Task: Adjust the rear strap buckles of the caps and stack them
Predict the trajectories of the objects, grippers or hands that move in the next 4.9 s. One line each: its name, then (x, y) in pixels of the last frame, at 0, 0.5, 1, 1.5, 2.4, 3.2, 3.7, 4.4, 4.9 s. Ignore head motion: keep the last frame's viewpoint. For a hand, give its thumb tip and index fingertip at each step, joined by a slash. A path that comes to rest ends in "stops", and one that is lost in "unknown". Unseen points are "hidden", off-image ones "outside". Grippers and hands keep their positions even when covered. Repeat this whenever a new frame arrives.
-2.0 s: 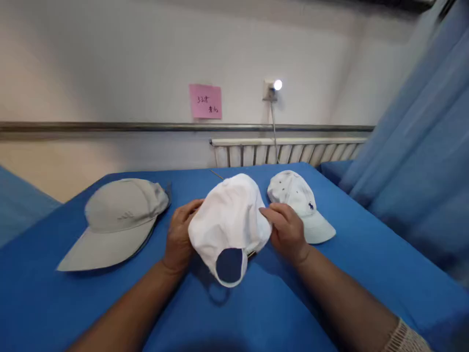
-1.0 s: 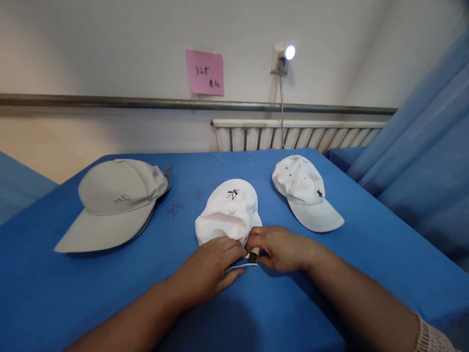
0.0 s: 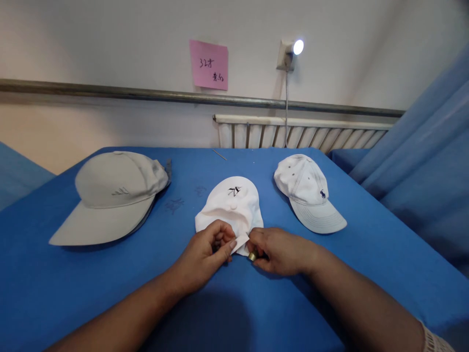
left hand: (237, 243)/(234, 244) (232, 249)/(240, 240) (232, 254)/(243, 249) (235, 251)/(243, 246) (232, 247)/(243, 246) (237, 249)/(243, 247) (234, 244)/(238, 250) (233, 246)/(238, 239) (234, 243)/(239, 237)
right hand: (260, 262)/(253, 257) (252, 247)/(252, 234) (250, 245)/(252, 233) (250, 248)/(252, 235) (251, 240)/(248, 239) (252, 243)/(246, 240) (254, 246)/(247, 246) (247, 252)/(240, 249) (250, 251)/(241, 248)

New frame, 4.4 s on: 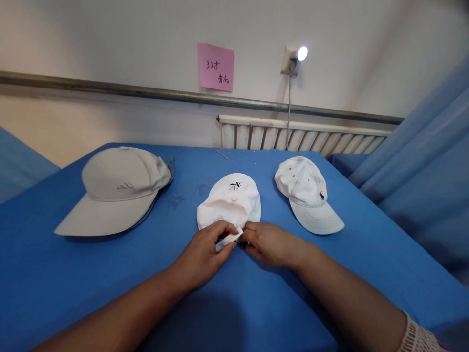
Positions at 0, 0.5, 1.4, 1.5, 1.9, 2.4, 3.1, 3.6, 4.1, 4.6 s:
left hand: (233, 243)/(238, 236) (234, 240)/(239, 234) (234, 243)/(240, 237) (234, 242)/(242, 236) (235, 243)/(240, 238) (234, 242)/(240, 236) (233, 246)/(244, 241) (232, 247)/(245, 243) (234, 242)/(239, 238) (233, 239)/(238, 239)
right hand: (246, 249)/(239, 246) (249, 249)/(241, 246) (253, 238)/(244, 230) (252, 237)/(243, 230) (250, 240)/(240, 230) (251, 238)/(242, 225) (250, 241)/(241, 230) (249, 244)/(238, 234) (251, 240)/(244, 235) (247, 241)/(242, 238)

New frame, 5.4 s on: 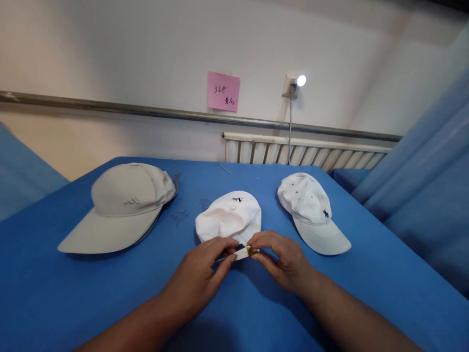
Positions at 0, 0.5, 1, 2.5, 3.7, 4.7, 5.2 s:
white cap with black CK logo: (229, 218) (230, 217) (231, 217) (238, 221) (242, 216) (238, 214) (237, 216)
left hand: (234, 258)/(240, 247) (235, 258)/(241, 246) (237, 258)/(242, 250) (236, 255)/(229, 265) (237, 253)/(233, 242) (237, 250)/(243, 243) (237, 254)/(243, 252)
right hand: (256, 256)/(251, 254) (255, 256)/(252, 253) (252, 261)/(246, 261) (254, 258)/(252, 259) (250, 242)/(249, 238) (244, 253)/(242, 239) (249, 252)/(243, 250)

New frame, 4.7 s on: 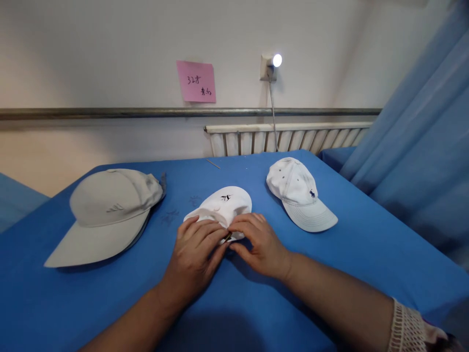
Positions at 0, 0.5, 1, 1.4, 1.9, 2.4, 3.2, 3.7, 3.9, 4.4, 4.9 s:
white cap with black CK logo: (222, 208) (221, 210) (220, 211) (219, 212) (219, 214) (224, 220) (225, 235) (227, 237) (227, 243) (229, 241) (228, 238)
left hand: (224, 242)/(229, 235) (224, 246)/(230, 243) (223, 249)/(230, 248) (221, 251)/(230, 251) (221, 253)/(230, 256) (202, 238)/(206, 224) (205, 221)/(209, 221) (210, 225)/(214, 223) (211, 227)/(215, 226) (216, 238)/(216, 228) (230, 241)/(229, 237)
right hand: (232, 244)/(228, 231) (235, 243)/(229, 242) (236, 243)/(232, 241) (238, 248)/(231, 251) (239, 250)/(231, 254) (249, 247)/(242, 253) (243, 233)/(248, 210) (253, 226)/(254, 226) (243, 240)/(253, 247) (246, 230)/(247, 238) (238, 238)/(241, 244)

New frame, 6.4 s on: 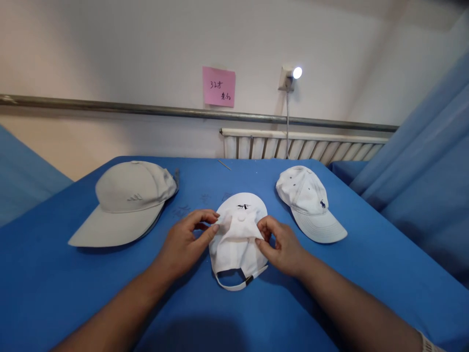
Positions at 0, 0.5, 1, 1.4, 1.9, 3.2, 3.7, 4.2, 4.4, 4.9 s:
white cap with black CK logo: (239, 237) (236, 238) (237, 237) (238, 237) (240, 235) (240, 248) (239, 251) (236, 252) (237, 252) (220, 269)
left hand: (220, 226)/(219, 226) (205, 218)/(208, 215) (220, 233)/(217, 236) (221, 242)/(215, 253) (208, 239)/(205, 238) (241, 238)/(243, 235) (226, 256)/(229, 248) (217, 258)/(217, 269) (210, 242)/(214, 246) (206, 227)/(208, 229)
right hand: (260, 243)/(261, 239) (266, 245)/(265, 243) (262, 242)/(259, 240) (259, 240)/(259, 239) (267, 235)/(262, 221) (249, 238)/(243, 232) (258, 240)/(251, 234) (259, 243)/(252, 239) (263, 241)/(257, 236) (252, 277)/(248, 279)

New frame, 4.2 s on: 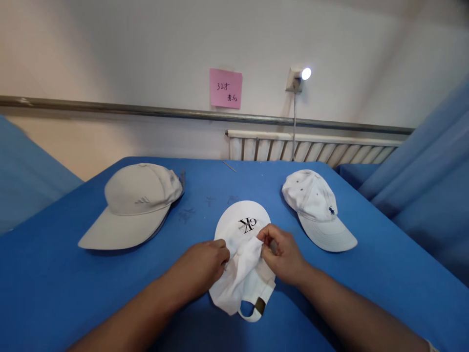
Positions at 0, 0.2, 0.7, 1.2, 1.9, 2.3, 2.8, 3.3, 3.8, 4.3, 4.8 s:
white cap with black CK logo: (243, 257) (244, 258) (228, 277) (237, 284) (249, 293) (252, 288) (252, 288) (254, 288) (258, 289) (253, 279) (254, 277)
left hand: (223, 264)/(224, 274) (218, 247)/(220, 252) (214, 232)/(216, 234) (228, 237)/(228, 239) (223, 238)/(227, 237) (229, 256)/(229, 259) (231, 258)/(234, 251) unknown
right hand: (266, 249)/(259, 244) (270, 247)/(265, 242) (261, 287)/(258, 290) (255, 259)/(247, 258) (271, 256)/(265, 259) (275, 250)/(267, 251) (273, 250)/(266, 252) (271, 255)/(262, 256) (271, 258)/(266, 263) (281, 244)/(274, 248) (278, 244)/(269, 243)

